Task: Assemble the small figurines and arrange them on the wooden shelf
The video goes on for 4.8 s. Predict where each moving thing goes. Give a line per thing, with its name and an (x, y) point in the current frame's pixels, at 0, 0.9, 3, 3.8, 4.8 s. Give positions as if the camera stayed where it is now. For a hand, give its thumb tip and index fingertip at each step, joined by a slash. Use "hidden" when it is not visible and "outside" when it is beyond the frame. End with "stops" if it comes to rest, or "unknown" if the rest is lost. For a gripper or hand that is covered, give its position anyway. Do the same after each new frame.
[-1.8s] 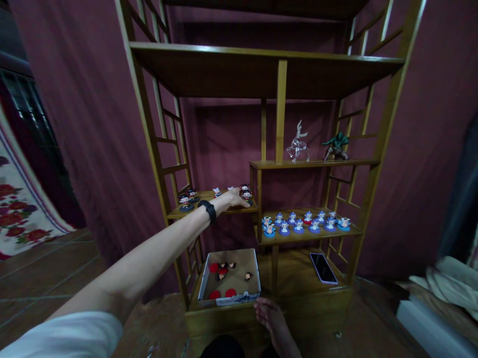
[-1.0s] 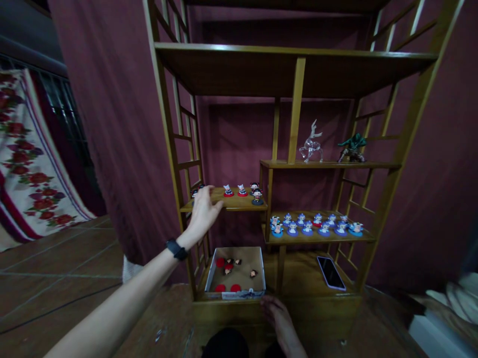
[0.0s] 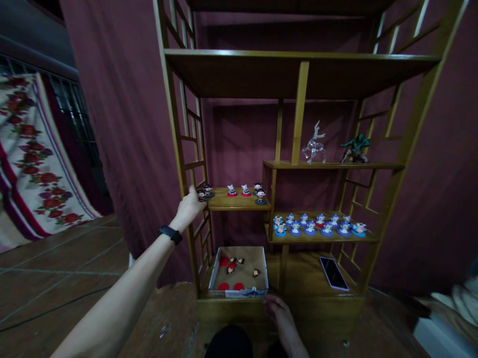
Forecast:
round red base: (238, 286) (238, 286) (237, 271) (244, 263) (243, 261)
left hand: (207, 203)/(196, 188) (225, 207)/(226, 200) (238, 269)/(235, 266) (245, 265)/(245, 262) (245, 261)/(245, 262)
right hand: (269, 303)/(267, 300) (276, 299)/(273, 297) (252, 275)/(251, 271) (251, 265)/(254, 262) (251, 266)/(250, 262)

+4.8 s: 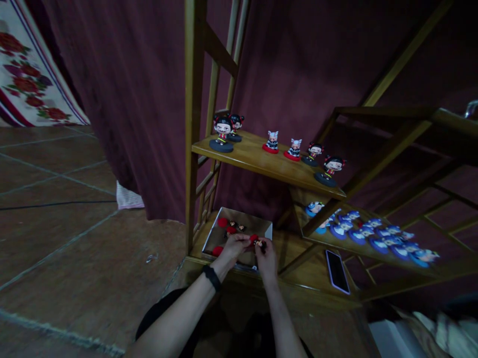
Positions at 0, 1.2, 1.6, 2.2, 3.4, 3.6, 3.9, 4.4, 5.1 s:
small black-haired figurine: (259, 243) (256, 244) (255, 241) (253, 240) (264, 272) (260, 266) (253, 269) (256, 279) (256, 283)
round red base: (252, 240) (249, 249) (251, 249) (251, 248) (265, 262) (256, 276) (251, 281) (253, 294) (253, 295)
left hand: (255, 241)/(253, 240) (251, 247)/(249, 244) (254, 245)/(251, 242) (254, 244)/(249, 240) (260, 268)/(259, 260) (258, 267)/(254, 262) (252, 272)/(250, 266) (255, 284)/(251, 277) (253, 285)/(249, 278)
right hand: (258, 246)/(258, 240) (254, 248)/(256, 236) (256, 246)/(256, 245) (255, 244)/(253, 244) (265, 273)/(269, 266) (262, 270)/(264, 267) (255, 274)/(256, 272) (255, 284)/(257, 282) (257, 287)/(258, 286)

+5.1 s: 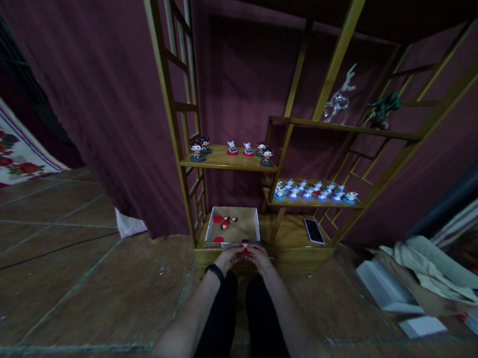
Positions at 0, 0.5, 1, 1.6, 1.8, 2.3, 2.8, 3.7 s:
small black-haired figurine: (245, 245) (245, 243) (244, 243) (244, 242) (241, 241) (235, 216) (226, 144) (224, 142)
round red base: (245, 253) (245, 253) (244, 252) (244, 250) (241, 247) (234, 223) (230, 196) (224, 150)
left hand: (246, 249)/(242, 246) (247, 248)/(242, 245) (246, 247)/(241, 245) (245, 246)/(241, 242) (248, 250)/(244, 243) (242, 230)/(239, 221) (231, 159)/(228, 153) (222, 151)/(219, 144)

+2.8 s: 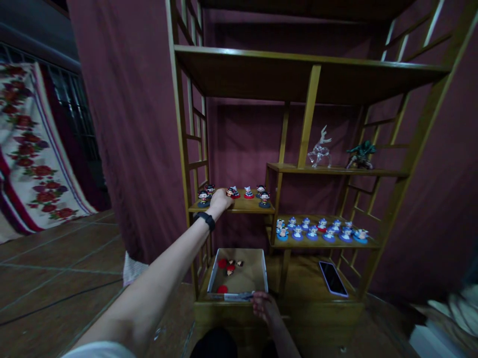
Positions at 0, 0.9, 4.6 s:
round red base: (232, 238) (225, 195) (225, 196)
left hand: (234, 203)/(232, 198) (227, 196)/(224, 190) (240, 253)/(249, 243)
right hand: (254, 298)/(256, 298) (257, 300)/(258, 301) (259, 324)/(251, 321)

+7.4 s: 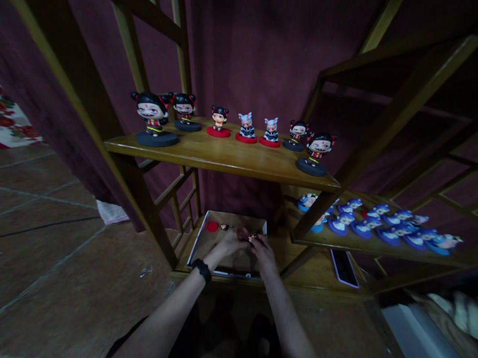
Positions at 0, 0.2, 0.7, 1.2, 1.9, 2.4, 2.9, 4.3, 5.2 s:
small black-haired figurine: (251, 239) (259, 239) (258, 238) (257, 233) (257, 236) (251, 233) (255, 232) (252, 233) (243, 269)
round red base: (237, 244) (237, 244) (241, 236) (248, 236) (247, 232) (243, 240) (247, 234) (248, 240) (236, 305)
left hand: (245, 242)/(247, 234) (235, 239)/(240, 234) (244, 238)/(245, 235) (249, 231)/(248, 232) (251, 235)/(251, 236) (248, 235)/(246, 233) (252, 235)/(250, 233) (251, 235)/(249, 232) (244, 277)/(237, 268)
right hand: (256, 238)/(256, 236) (259, 237)/(260, 235) (258, 236)/(260, 233) (258, 235)/(260, 229) (255, 237)/(256, 231) (254, 237)/(258, 225) (255, 237)/(256, 232) (254, 237)/(253, 238) (243, 278)/(244, 280)

